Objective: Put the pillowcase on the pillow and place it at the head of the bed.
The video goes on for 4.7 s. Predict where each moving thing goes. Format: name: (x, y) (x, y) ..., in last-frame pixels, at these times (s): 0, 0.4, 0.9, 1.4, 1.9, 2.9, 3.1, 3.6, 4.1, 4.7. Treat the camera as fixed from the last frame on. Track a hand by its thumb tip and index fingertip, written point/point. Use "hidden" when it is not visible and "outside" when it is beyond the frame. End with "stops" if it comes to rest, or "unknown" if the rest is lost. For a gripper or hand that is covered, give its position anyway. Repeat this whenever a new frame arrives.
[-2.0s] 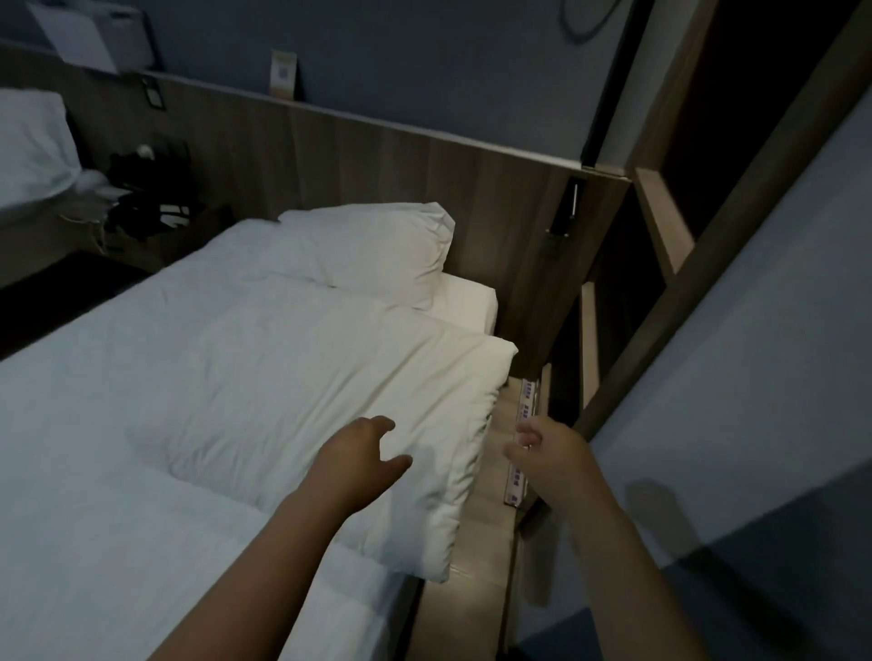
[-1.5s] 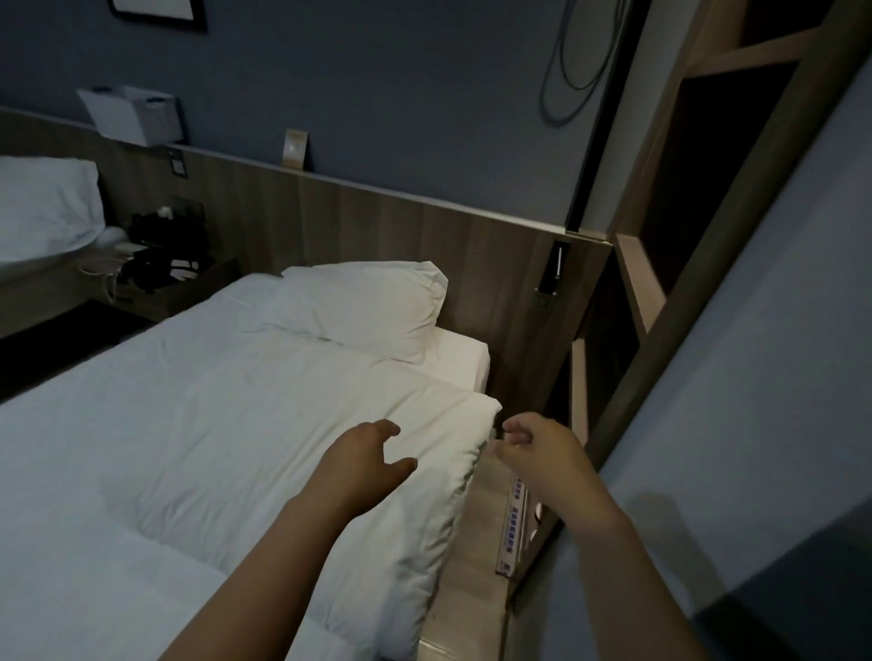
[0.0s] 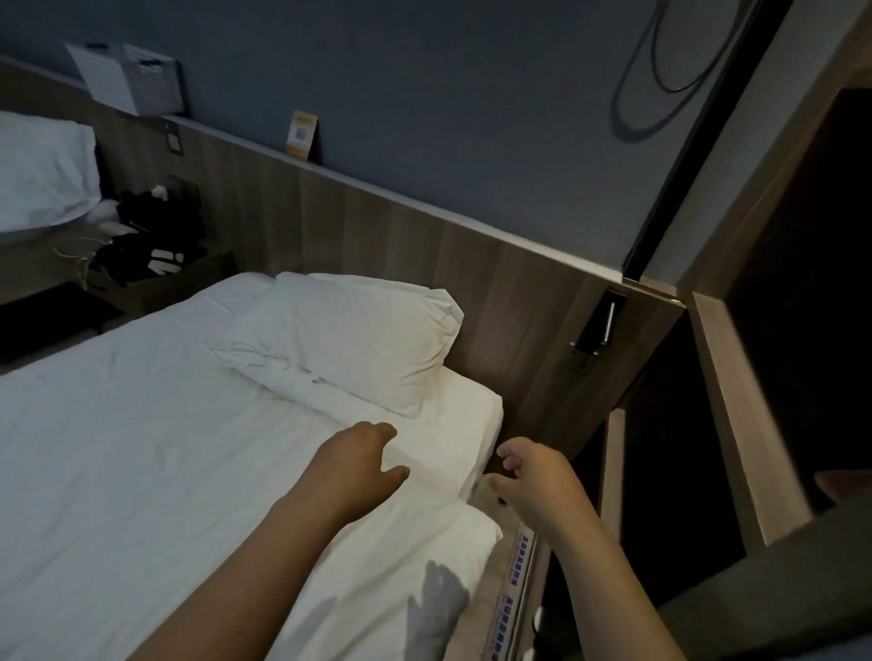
white pillow in a flanged pillowcase: (352, 338) (352, 338) (352, 338) (352, 338) (352, 338) (352, 341) (352, 344) (362, 348) (381, 376) (382, 380)
left hand: (411, 457)/(399, 417) (391, 406)/(374, 380) (394, 362)/(372, 351) (409, 334)/(392, 325) (428, 305)/(410, 301) (382, 341)/(374, 364) (370, 338)/(364, 380) (352, 360)/(361, 373) (373, 402)/(380, 411) (349, 364)/(349, 393)
right hand: (484, 472)/(496, 442) (448, 407)/(453, 393) (436, 344)/(432, 334) (447, 325)/(446, 316) (449, 289)/(446, 286) (389, 309)/(399, 288) (388, 312)/(402, 302) (397, 311)/(408, 317) (425, 352)/(438, 352) (403, 328)/(413, 338)

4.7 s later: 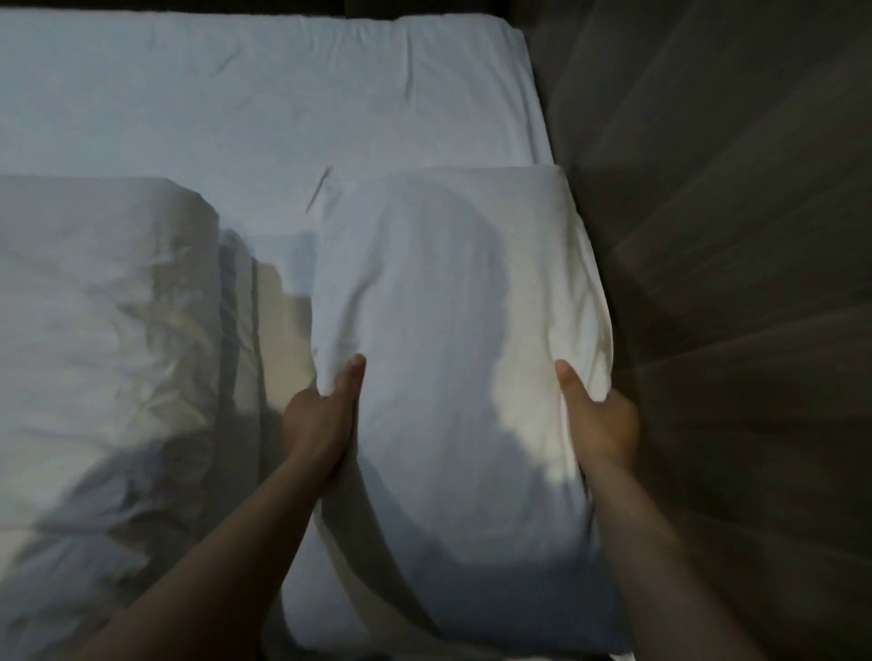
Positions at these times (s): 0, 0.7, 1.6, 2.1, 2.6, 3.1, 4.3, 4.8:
white pillow in a flanged pillowcase: (456, 388) (329, 565) hidden hidden hidden hidden outside outside
right hand: (562, 362)/(573, 389) outside/(798, 512) unknown

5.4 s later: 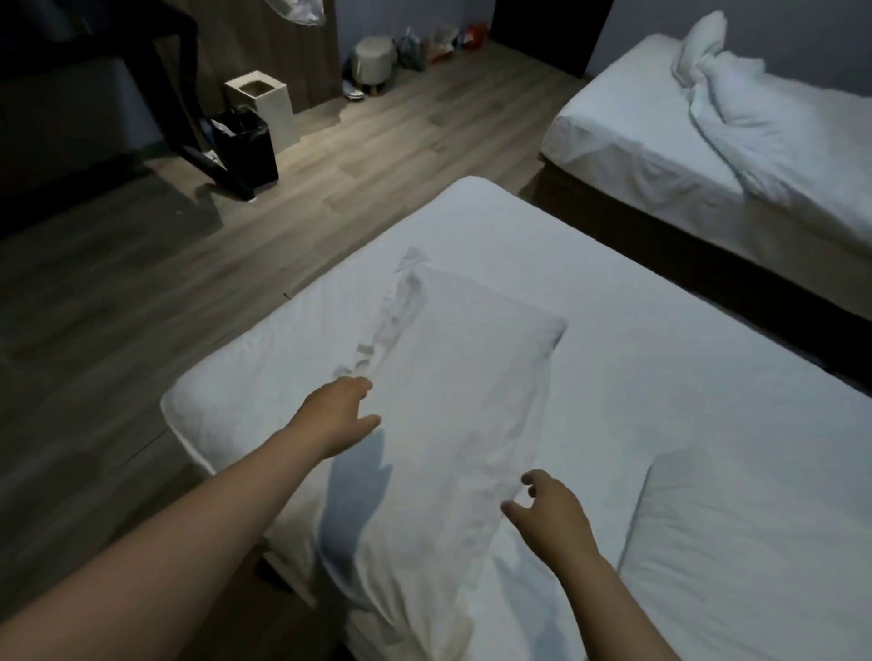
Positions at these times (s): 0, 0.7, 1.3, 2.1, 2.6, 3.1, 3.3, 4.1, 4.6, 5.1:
large plain off-white pillow: (756, 566) (756, 566) (756, 566) outside outside outside outside outside outside outside
left hand: (381, 411)/(369, 377) (588, 571)/(575, 525) outside/(725, 657) outside outside/(645, 603) outside/(630, 592) outside/(638, 579) outside/(762, 620) outside outside/(849, 578)
right hand: (505, 496)/(523, 474) outside outside outside outside outside outside outside outside outside

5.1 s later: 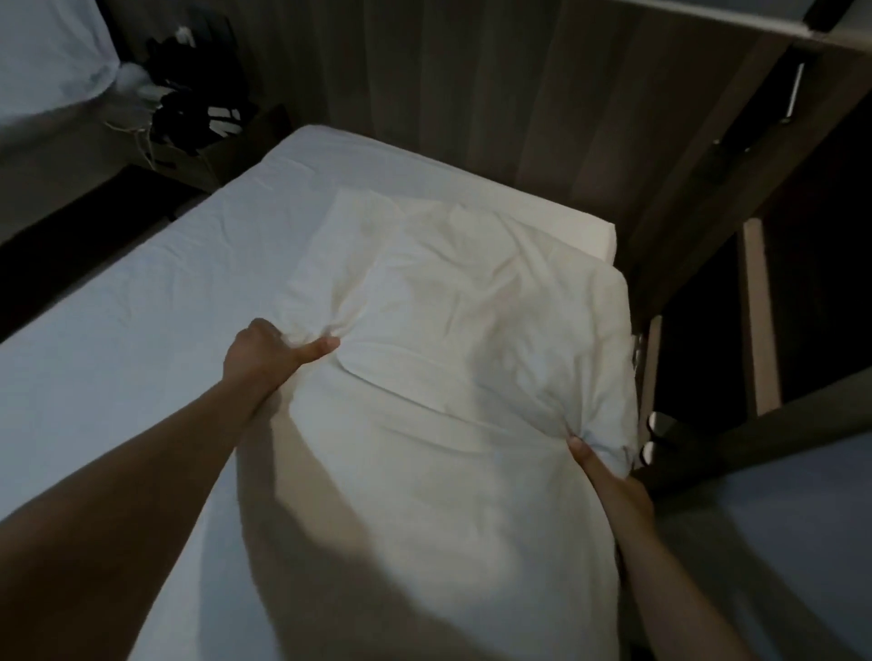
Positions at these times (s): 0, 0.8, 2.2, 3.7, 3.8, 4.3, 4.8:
large plain off-white pillow: (443, 409) (385, 420) stops
left hand: (342, 335)/(286, 354) (441, 485)/(410, 446) (502, 396)/(453, 366) (625, 177)/(593, 167) (640, 166)/(610, 157) (634, 121)/(607, 117) (524, 160)/(494, 164)
right hand: (575, 439)/(615, 469) (561, 521)/(579, 488) (577, 356)/(554, 324) (663, 185)/(654, 177) (678, 178)/(670, 171) (660, 144)/(651, 139) (546, 144)/(532, 139)

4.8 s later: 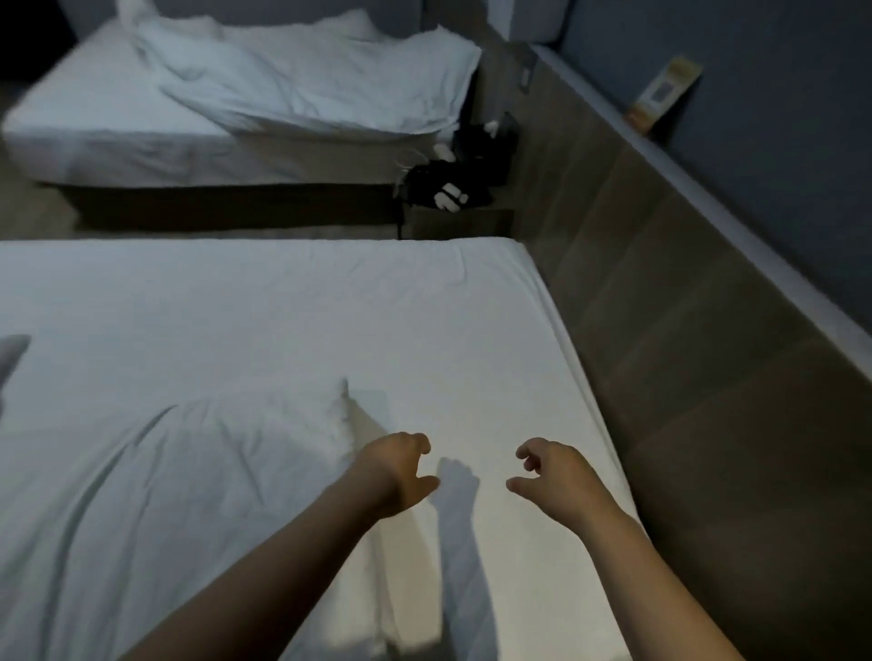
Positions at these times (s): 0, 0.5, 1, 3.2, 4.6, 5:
large plain off-white pillow: (184, 525) (184, 525) (184, 525) (145, 580) (208, 621) (308, 541)
left hand: (439, 471)/(428, 438) (332, 560)/(292, 543) outside outside outside outside
right hand: (508, 477)/(517, 453) (394, 484)/(382, 453) (260, 552)/(247, 515) (156, 469)/(178, 424) (309, 481)/(357, 478) (421, 439)/(463, 454)

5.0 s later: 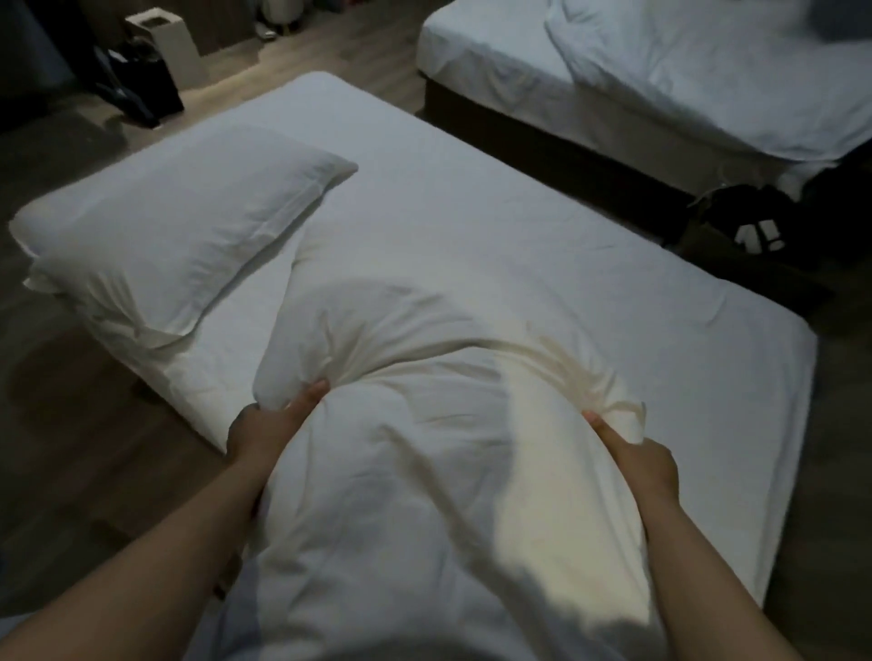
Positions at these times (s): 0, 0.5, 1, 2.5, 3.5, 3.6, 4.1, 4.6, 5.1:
large plain off-white pillow: (450, 402) (618, 461) (794, 534) (753, 410) (754, 440) (761, 442) (753, 430) (743, 432) (740, 437)
left hand: (321, 376)/(272, 414) (498, 368)/(443, 388) (658, 411)/(563, 409) (703, 394)/(612, 353) (633, 431)/(573, 429) (635, 441)/(567, 446) (596, 465)/(562, 459) (599, 472)/(571, 480) (582, 475)/(541, 486)
right hand: (585, 411)/(608, 460) (787, 563)/(782, 624) outside (850, 494)/outside (834, 610)/outside (778, 581)/(835, 578) (668, 531)/(729, 509) (679, 567)/(741, 566) (670, 565)/(726, 566)

